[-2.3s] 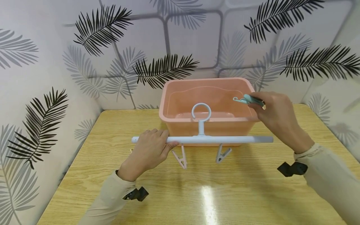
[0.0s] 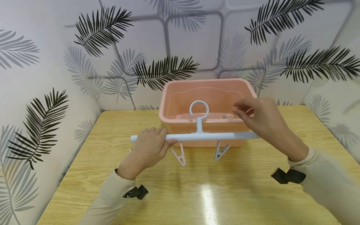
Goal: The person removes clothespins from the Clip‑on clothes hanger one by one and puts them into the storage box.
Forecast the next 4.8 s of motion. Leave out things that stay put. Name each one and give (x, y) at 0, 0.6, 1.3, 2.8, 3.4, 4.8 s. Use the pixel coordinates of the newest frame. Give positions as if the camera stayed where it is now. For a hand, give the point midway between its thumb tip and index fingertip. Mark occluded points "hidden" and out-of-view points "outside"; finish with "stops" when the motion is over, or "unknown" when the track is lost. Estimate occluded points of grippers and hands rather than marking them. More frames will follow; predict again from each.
light blue clothes hanger: (199, 136) (201, 135) (204, 134) (204, 134) (202, 135) (206, 141)
gray clothespin: (220, 152) (222, 151) (226, 151) (228, 153) (234, 152) (241, 151)
pale pink clothespin: (181, 157) (182, 156) (185, 156) (184, 155) (182, 156) (187, 161)
right hand: (230, 110) (230, 140) (228, 147) (224, 148) (227, 146) (235, 150)

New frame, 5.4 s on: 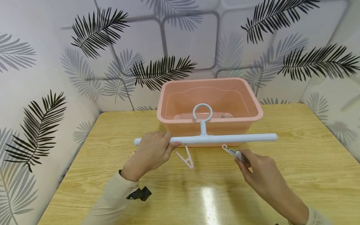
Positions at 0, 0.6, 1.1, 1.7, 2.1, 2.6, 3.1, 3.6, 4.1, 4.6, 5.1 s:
light blue clothes hanger: (204, 139) (204, 145) (203, 146) (203, 147) (203, 147) (203, 147) (203, 146) (204, 145) (202, 142) (205, 141) (206, 133)
gray clothespin: (238, 156) (245, 113) (234, 92) (233, 81) (231, 83) hidden hidden hidden hidden hidden hidden
pale pink clothespin: (188, 160) (186, 165) (186, 165) (186, 166) (186, 167) (186, 167) (186, 167) (187, 166) (186, 163) (187, 161) (187, 155)
right hand: (233, 155) (240, 120) (232, 102) (232, 90) (232, 90) (232, 87) (233, 89) (233, 91) (231, 98) (232, 110) (231, 119)

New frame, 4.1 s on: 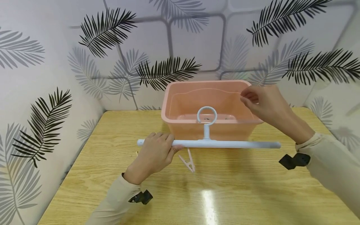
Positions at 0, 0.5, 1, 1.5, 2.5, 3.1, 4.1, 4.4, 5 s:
light blue clothes hanger: (206, 143) (209, 141) (210, 134) (211, 130) (211, 129) (214, 126) (211, 130) (211, 133) (210, 134)
pale pink clothespin: (190, 163) (191, 161) (191, 155) (193, 153) (192, 151) (195, 148) (182, 147) stops
dark teal clothespin: hidden hidden hidden hidden hidden (163, 137) (159, 146) stops
cream yellow clothespin: hidden hidden hidden hidden hidden (146, 142) (146, 149) (145, 153) (144, 152)
left hand: (177, 144) (179, 142) (179, 137) (180, 134) (179, 132) (179, 149) (189, 142) (187, 147) (183, 144)
right hand: (236, 100) (237, 112) (236, 120) (235, 124) (241, 134) (244, 131) (240, 134) (241, 136) (239, 138)

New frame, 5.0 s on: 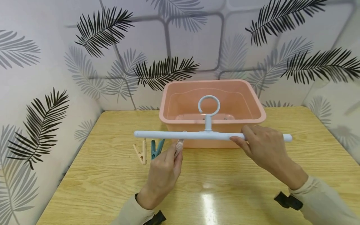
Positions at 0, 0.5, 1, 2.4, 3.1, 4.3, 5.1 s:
light blue clothes hanger: (208, 135) (208, 134) (210, 133) (212, 143) (210, 148) (211, 150) (213, 146)
pale pink clothespin: (178, 148) (177, 151) (177, 152) (170, 98) (180, 79) hidden hidden
dark teal clothespin: (156, 150) (156, 149) (159, 148) (162, 160) (160, 166) (162, 168) (164, 162)
cream yellow clothespin: (141, 154) (142, 154) (145, 150) (149, 160) (147, 167) (149, 169) (151, 164)
left hand: (181, 145) (181, 149) (180, 152) (173, 104) (176, 87) (178, 91) (177, 123)
right hand: (238, 139) (238, 139) (239, 138) (240, 145) (238, 149) (240, 152) (241, 148)

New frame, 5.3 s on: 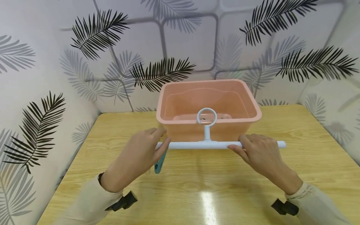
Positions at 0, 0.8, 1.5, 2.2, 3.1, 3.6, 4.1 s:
dark teal clothespin: (160, 162) (157, 159) (158, 160) (155, 157) (155, 154) (153, 164) (151, 155)
cream yellow clothespin: (146, 163) (136, 156) (134, 159) (135, 155) (135, 157) (139, 158) (136, 153)
left hand: (171, 135) (159, 159) (166, 154) (164, 156) (160, 150) (158, 160) (156, 152)

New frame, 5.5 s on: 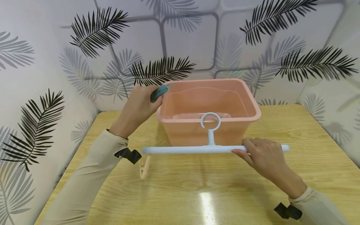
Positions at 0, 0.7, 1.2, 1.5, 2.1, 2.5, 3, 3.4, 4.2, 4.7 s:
dark teal clothespin: (160, 92) (166, 88) (174, 93) hidden hidden hidden hidden hidden hidden hidden
left hand: (161, 99) (167, 95) (175, 95) (173, 97) (172, 118) (161, 130) (144, 141) (148, 162) (149, 163) (149, 165)

